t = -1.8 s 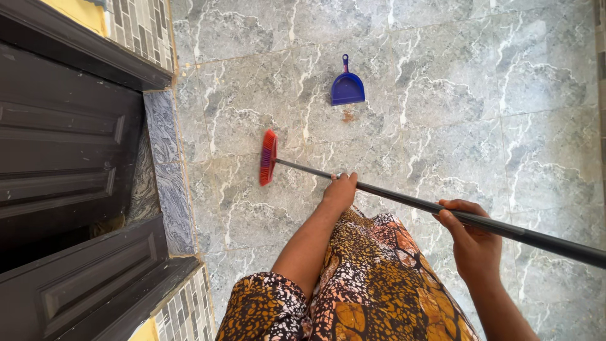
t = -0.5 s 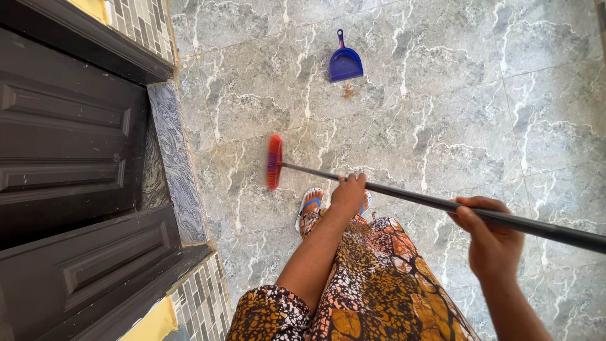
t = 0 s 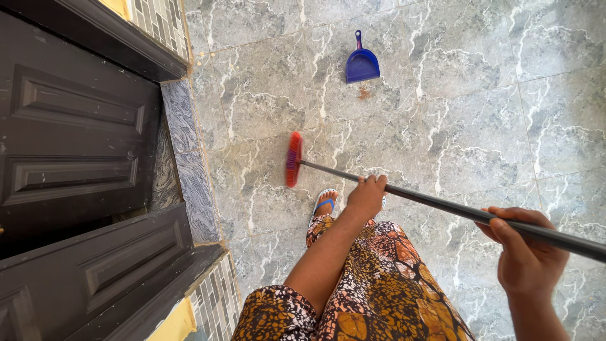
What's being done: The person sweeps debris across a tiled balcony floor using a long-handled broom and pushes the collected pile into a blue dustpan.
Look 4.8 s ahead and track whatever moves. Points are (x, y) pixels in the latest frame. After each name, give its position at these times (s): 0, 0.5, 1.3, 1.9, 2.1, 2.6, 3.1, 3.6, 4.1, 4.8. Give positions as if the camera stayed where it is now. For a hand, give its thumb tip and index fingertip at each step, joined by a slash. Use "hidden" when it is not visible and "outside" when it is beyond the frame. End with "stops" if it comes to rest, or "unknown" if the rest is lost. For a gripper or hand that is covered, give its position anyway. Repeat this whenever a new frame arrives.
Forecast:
long-handled broom with red bristles: (396, 190) (371, 190) (365, 201) (355, 223) (373, 235) (339, 247) (314, 245) (320, 252) (296, 253) (298, 277)
left hand: (383, 195)/(380, 182) (365, 191)/(362, 181) (363, 201)/(359, 192) (349, 215)/(345, 206) (363, 226)/(361, 217) (336, 238)/(330, 227) (316, 237)/(312, 229) (322, 244)/(321, 234) (297, 243)/(294, 231) (296, 260)/(296, 246)
right hand: (494, 221)/(497, 217) (446, 228)/(450, 221) (444, 236)/(451, 230) (424, 268)/(427, 260) (453, 289)/(458, 286) (397, 293)/(401, 284) (380, 300)/(385, 295) (383, 319)/(385, 317) (341, 304)/(347, 294) (342, 335)/(346, 325)

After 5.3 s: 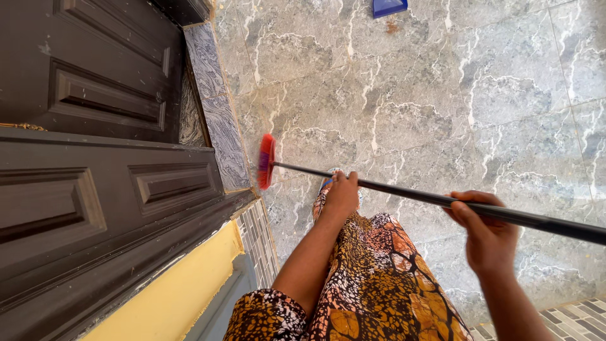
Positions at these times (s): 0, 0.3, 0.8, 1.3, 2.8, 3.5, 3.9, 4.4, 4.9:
long-handled broom with red bristles: (369, 185) (364, 189) (363, 177) (381, 175) (449, 171) (445, 156) (408, 148) (431, 131) (429, 122)
left hand: (357, 189)/(351, 178) (355, 192)/(349, 182) (354, 183)/(347, 174) (376, 181)/(368, 172) (427, 175)/(418, 165) (427, 163)/(417, 155) (386, 155)/(381, 147) (416, 141)/(405, 135) (413, 136)/(402, 128)
right hand: (459, 206)/(462, 197) (439, 209)/(441, 199) (447, 189)/(450, 179) (476, 190)/(480, 182) (575, 189)/(581, 181) (570, 153)/(573, 145) (511, 141)/(512, 130) (560, 103)/(562, 102) (542, 98)/(542, 88)

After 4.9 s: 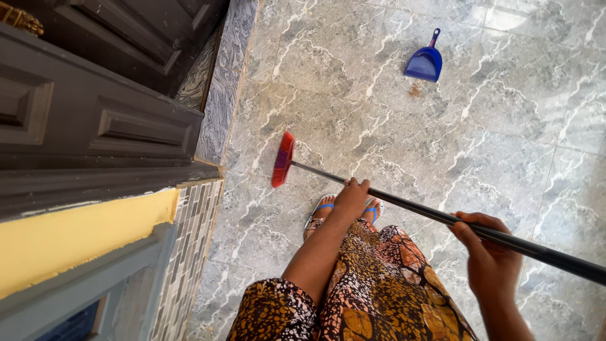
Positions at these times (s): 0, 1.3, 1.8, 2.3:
long-handled broom with red bristles: (379, 194) (386, 179) (389, 178) (398, 175)
left hand: (368, 197)/(363, 186) (368, 183)/(367, 173) (373, 189)/(375, 175) (383, 177)/(387, 170)
right hand: (460, 228)/(465, 219) (441, 181)/(448, 174) (424, 182)/(425, 179) (447, 183)/(443, 180)

